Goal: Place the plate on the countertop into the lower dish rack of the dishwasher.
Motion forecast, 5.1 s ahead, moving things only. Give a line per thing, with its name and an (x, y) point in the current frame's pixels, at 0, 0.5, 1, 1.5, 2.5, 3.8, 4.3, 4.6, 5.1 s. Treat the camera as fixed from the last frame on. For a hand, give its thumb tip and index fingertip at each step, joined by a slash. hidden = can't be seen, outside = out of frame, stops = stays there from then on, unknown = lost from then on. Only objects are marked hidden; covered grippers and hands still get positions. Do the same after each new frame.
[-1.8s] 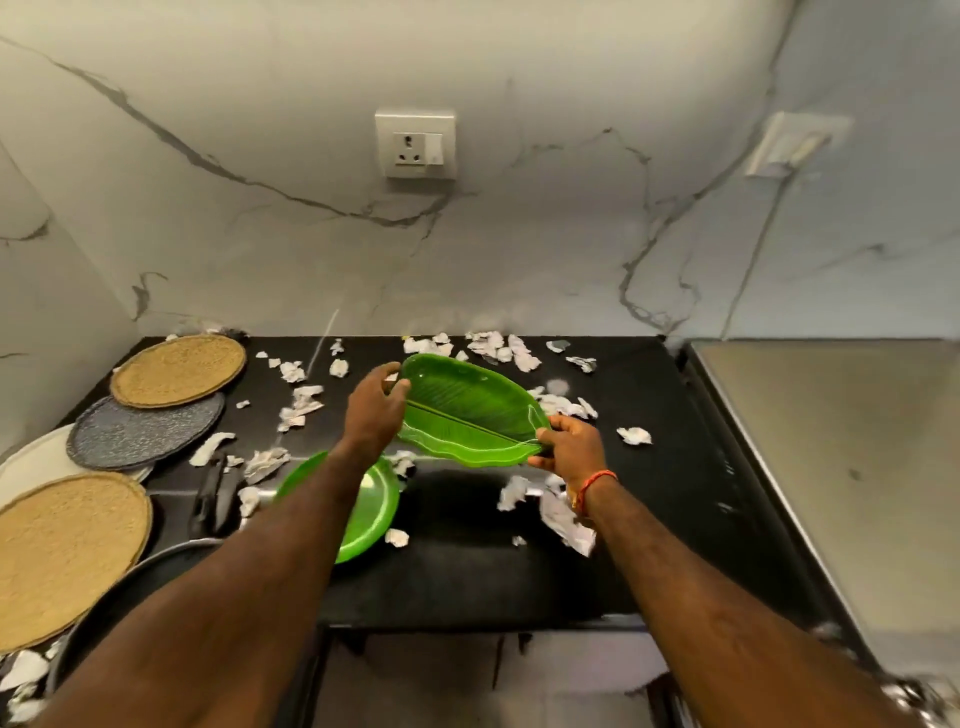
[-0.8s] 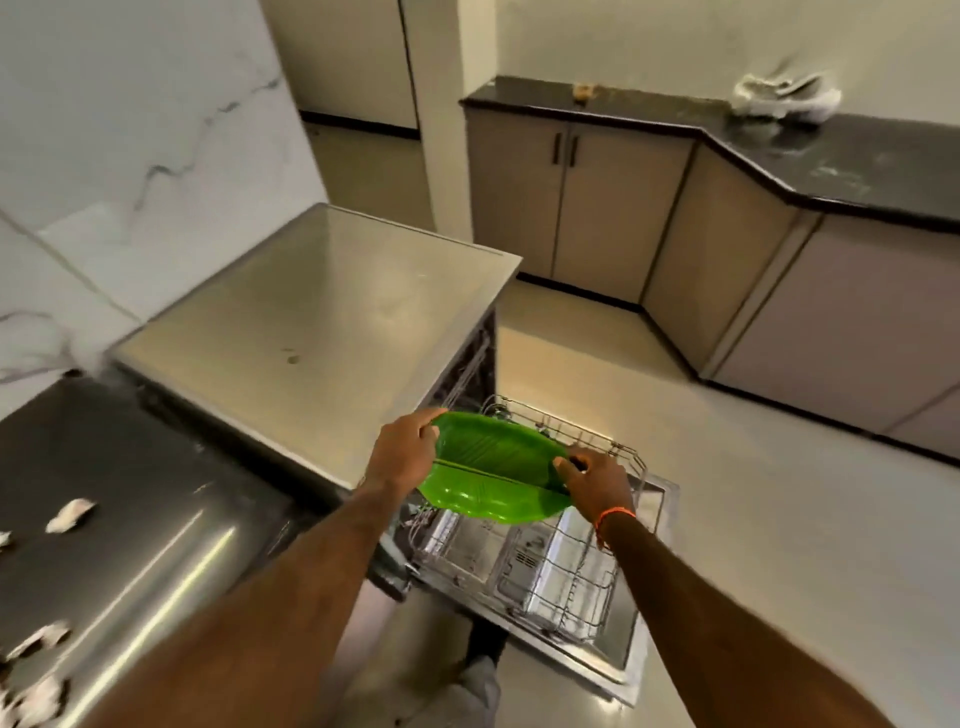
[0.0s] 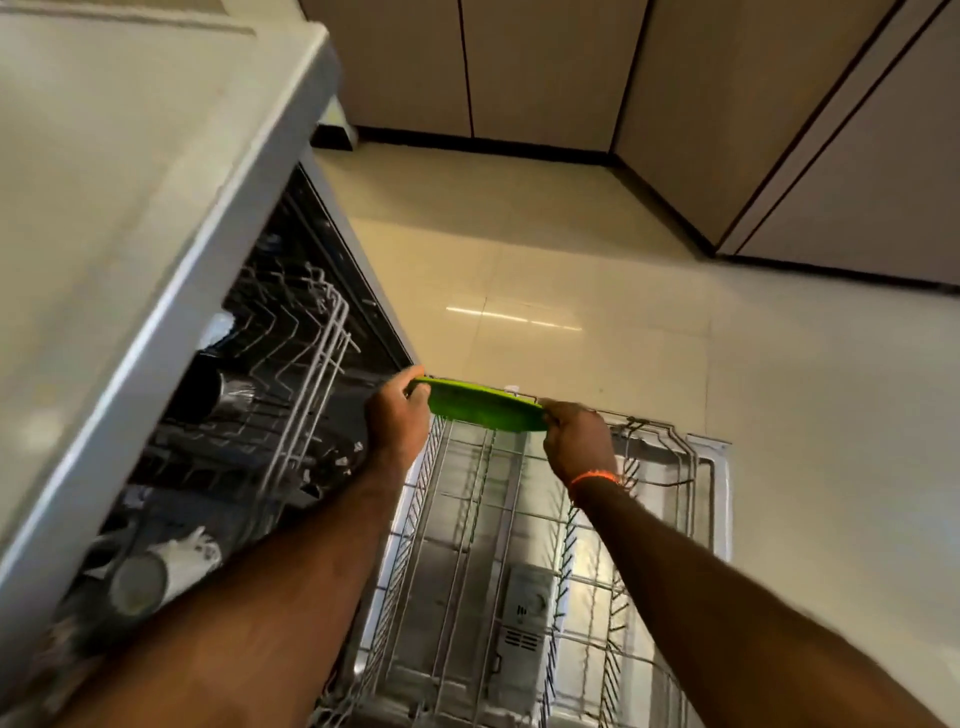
green leaf-shaped plate: (482, 404) (478, 421) stops
round green plate: hidden hidden hidden hidden hidden hidden hidden outside (507, 549)
left hand: (422, 394)/(423, 378) (426, 424)/(418, 391) (452, 606)/(445, 562) unknown
right hand: (551, 428)/(538, 412) (535, 442)/(532, 418) (551, 594)/(541, 544) unknown

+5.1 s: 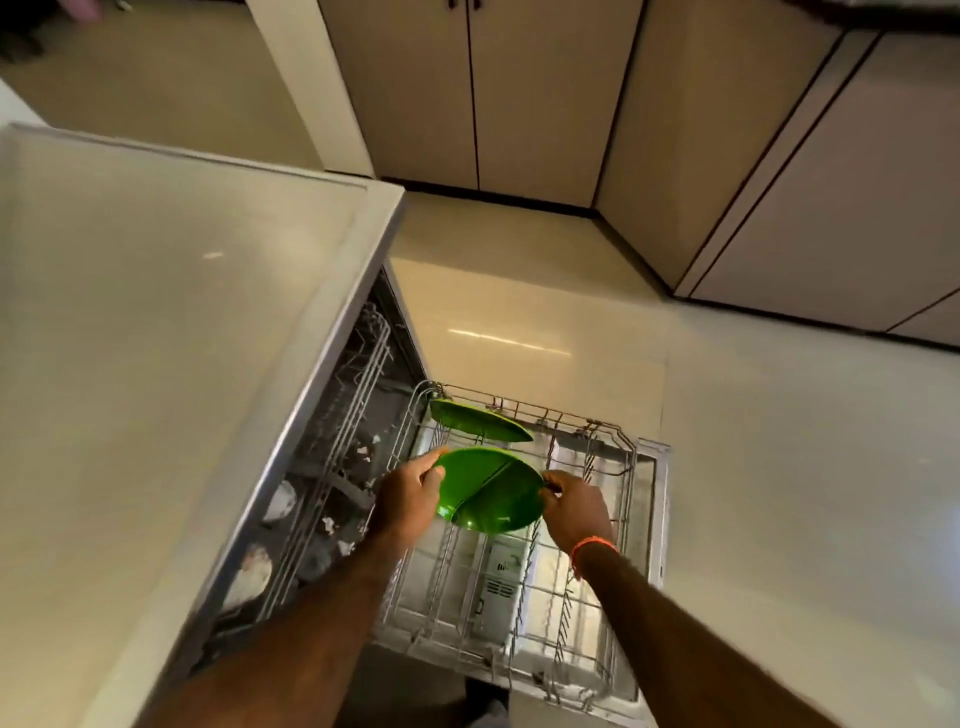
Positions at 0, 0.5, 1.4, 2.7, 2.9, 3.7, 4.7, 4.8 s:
round green plate: (489, 489) (479, 417) (459, 428) stops
left hand: (434, 468)/(439, 447) (445, 415)/(452, 394) (452, 460)/(446, 432) unknown
right hand: (545, 495)/(532, 484) (514, 429)/(512, 420) (511, 470)/(509, 453) outside unknown

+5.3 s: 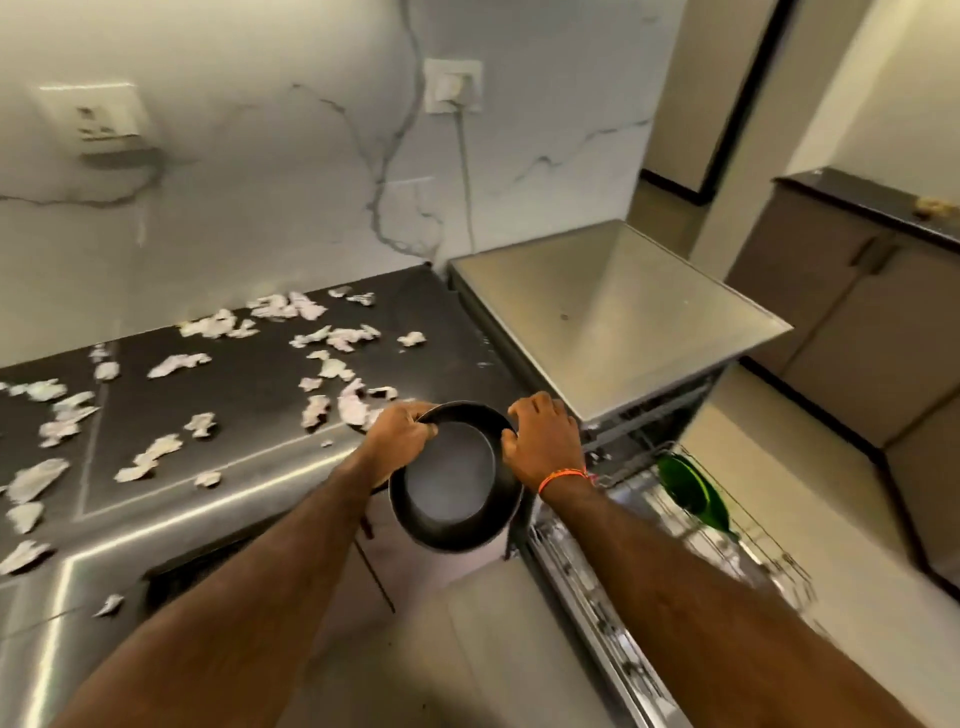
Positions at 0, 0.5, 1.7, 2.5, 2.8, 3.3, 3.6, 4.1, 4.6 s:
black and blue frying pan: (456, 476) (695, 507) (828, 621) (730, 669) (721, 655) (695, 665) (705, 658) (733, 648) (683, 681)
left hand: (424, 438)/(449, 431) (703, 449)/(672, 419) (782, 571)/(777, 585) (755, 590)/(749, 599) (763, 634)/(761, 635) (717, 645)/(721, 645) (740, 634)/(731, 629) (757, 628)/(754, 623) (680, 671)/(685, 673)
right hand: (506, 439)/(512, 420) (740, 529)/(750, 519) (785, 595)/(821, 611) (751, 663)/(782, 660) (720, 654)/(765, 651) (684, 639)/(726, 659) (689, 631)/(734, 660) (710, 654)/(733, 655) (732, 629)/(755, 657)

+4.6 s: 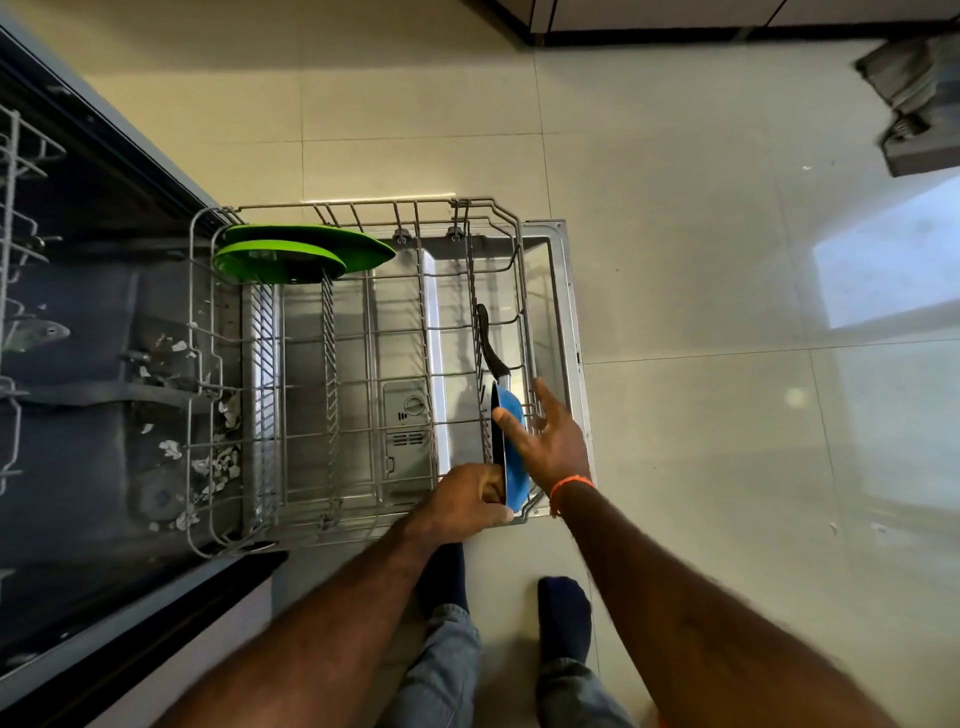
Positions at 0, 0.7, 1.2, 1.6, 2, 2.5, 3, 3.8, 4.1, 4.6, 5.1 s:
left hand: (511, 522)/(514, 503) (480, 412)/(491, 419) (430, 506)/(418, 517) outside unknown
right hand: (499, 408)/(537, 381) (503, 422)/(528, 406) (525, 496)/(524, 448) outside unknown

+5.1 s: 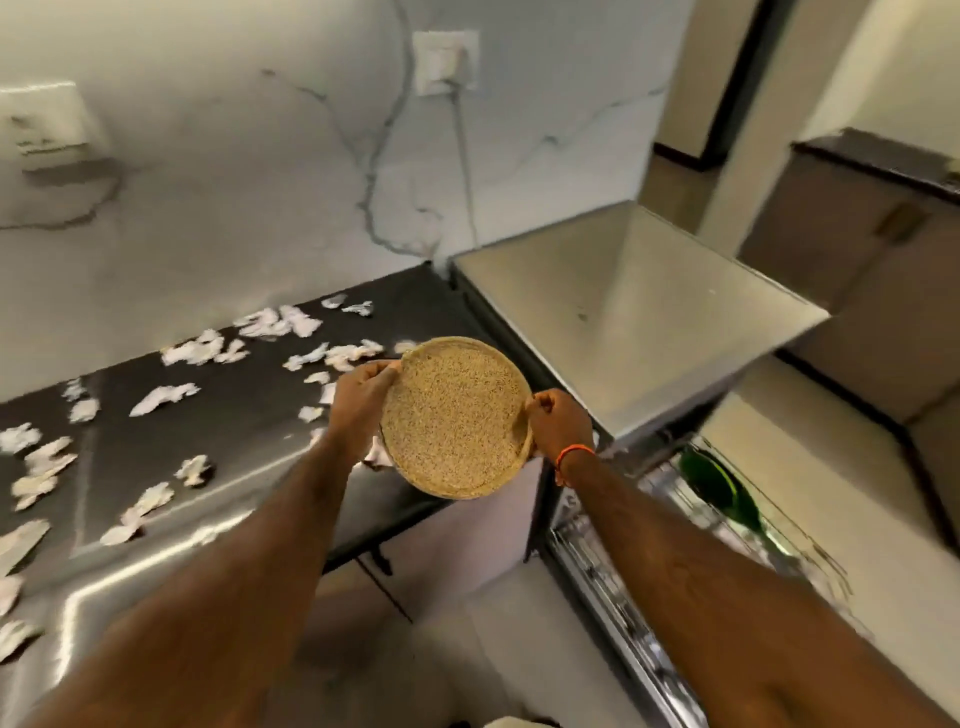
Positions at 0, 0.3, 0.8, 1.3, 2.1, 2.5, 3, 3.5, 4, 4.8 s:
tan speckled plate: (458, 417) (589, 445) (766, 524) (845, 556) (824, 571) stops
left hand: (400, 370)/(412, 375) (565, 381)/(577, 381) (736, 462)/(744, 454) (808, 504)/(819, 505) (795, 532)/(803, 527) (798, 529)/(802, 519) (690, 528)/(677, 524) (445, 554)/(430, 522) (57, 716)/(59, 690) outside
right hand: (529, 404)/(528, 409) (658, 476)/(653, 483) (845, 577)/(840, 578) (909, 612)/(902, 601) (868, 612)/(869, 606) (867, 602)/(872, 595) (747, 541)/(735, 527) (486, 521)/(466, 512) (150, 621)/(141, 621) outside

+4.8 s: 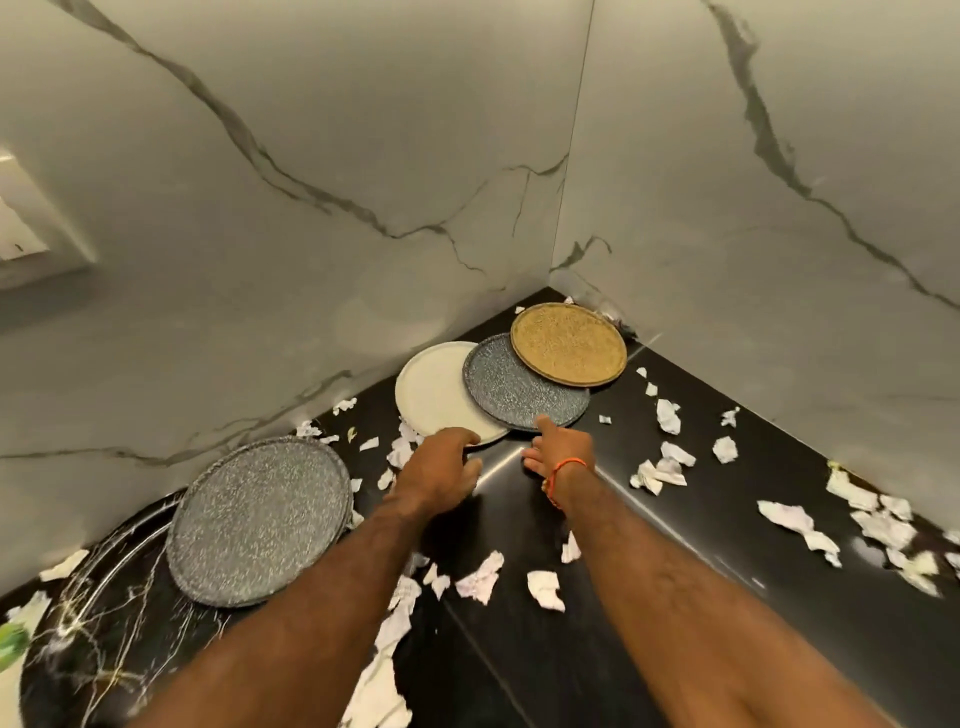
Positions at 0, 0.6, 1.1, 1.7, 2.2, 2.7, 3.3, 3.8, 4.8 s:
gray speckled plate: (525, 384) (532, 444) (625, 627) outside hidden hidden hidden hidden hidden
left hand: (478, 462)/(474, 440) (468, 441)/(445, 434) (534, 600)/(551, 574) outside unknown
right hand: (532, 421)/(531, 443) (573, 487)/(567, 488) outside outside unknown

